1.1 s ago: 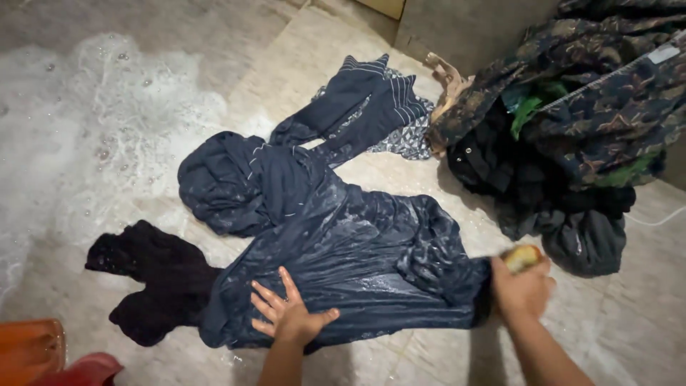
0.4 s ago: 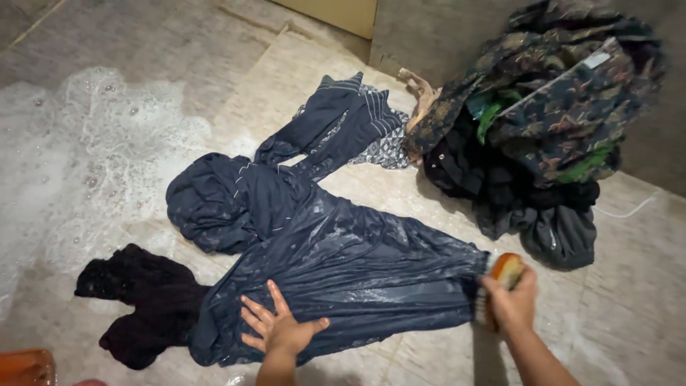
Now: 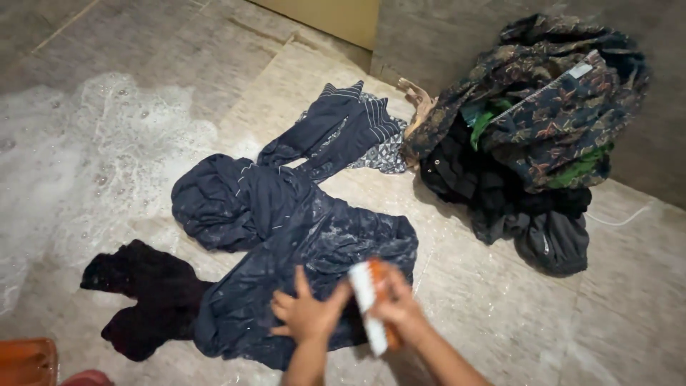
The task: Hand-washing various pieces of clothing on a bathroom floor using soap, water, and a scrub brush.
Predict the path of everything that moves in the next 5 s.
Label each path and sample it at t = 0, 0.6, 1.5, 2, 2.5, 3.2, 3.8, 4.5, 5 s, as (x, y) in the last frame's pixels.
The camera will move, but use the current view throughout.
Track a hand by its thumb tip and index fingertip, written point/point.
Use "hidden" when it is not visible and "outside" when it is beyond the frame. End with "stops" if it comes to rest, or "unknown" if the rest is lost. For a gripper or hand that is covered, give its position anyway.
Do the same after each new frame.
navy garment with white stripes: (300, 247) (296, 242) (287, 215) (322, 208) (340, 250) (335, 246) (350, 247) (337, 248) (319, 270)
orange scrub brush: (374, 306) (395, 323) (427, 302) (432, 305) (392, 274) (290, 255) (396, 197) (352, 197) (387, 196)
left hand: (351, 285)/(296, 270) (315, 342)/(318, 314) (281, 186)/(260, 188) (325, 209)/(282, 192) (352, 369)/(340, 343) (350, 360)/(333, 338) (313, 322)/(308, 305) (356, 254)/(330, 233) (304, 272)/(303, 255)
right hand: (374, 314)/(373, 271) (390, 333)/(392, 295) (417, 319)/(436, 278) (424, 318)/(441, 277) (377, 291)/(407, 262) (307, 249)/(296, 216) (390, 213)/(395, 176) (348, 210)/(370, 179) (371, 214)/(397, 186)

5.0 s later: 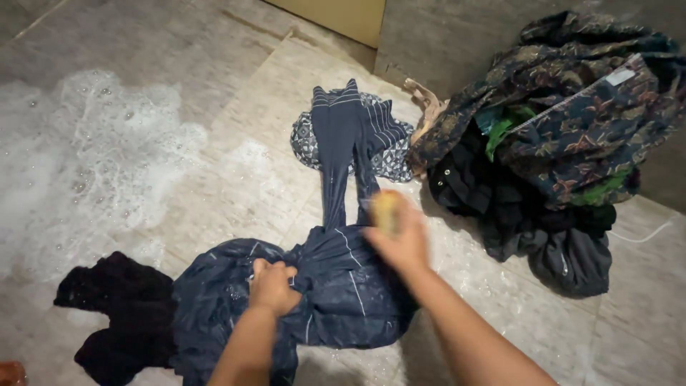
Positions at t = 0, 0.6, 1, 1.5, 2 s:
navy garment with white stripes: (311, 289) (295, 297) (292, 314) (328, 274) (311, 331)
orange scrub brush: (386, 217) (395, 308) (369, 269) (519, 297) (521, 318)
left hand: (295, 292)/(294, 273) (380, 264)/(340, 232) (357, 342)/(355, 319) (355, 241)/(339, 214) (285, 341)/(263, 312)
right hand: (368, 233)/(397, 200) (390, 297)/(412, 272) (368, 279)/(383, 234) (472, 249)/(504, 232) (367, 376)/(348, 328)

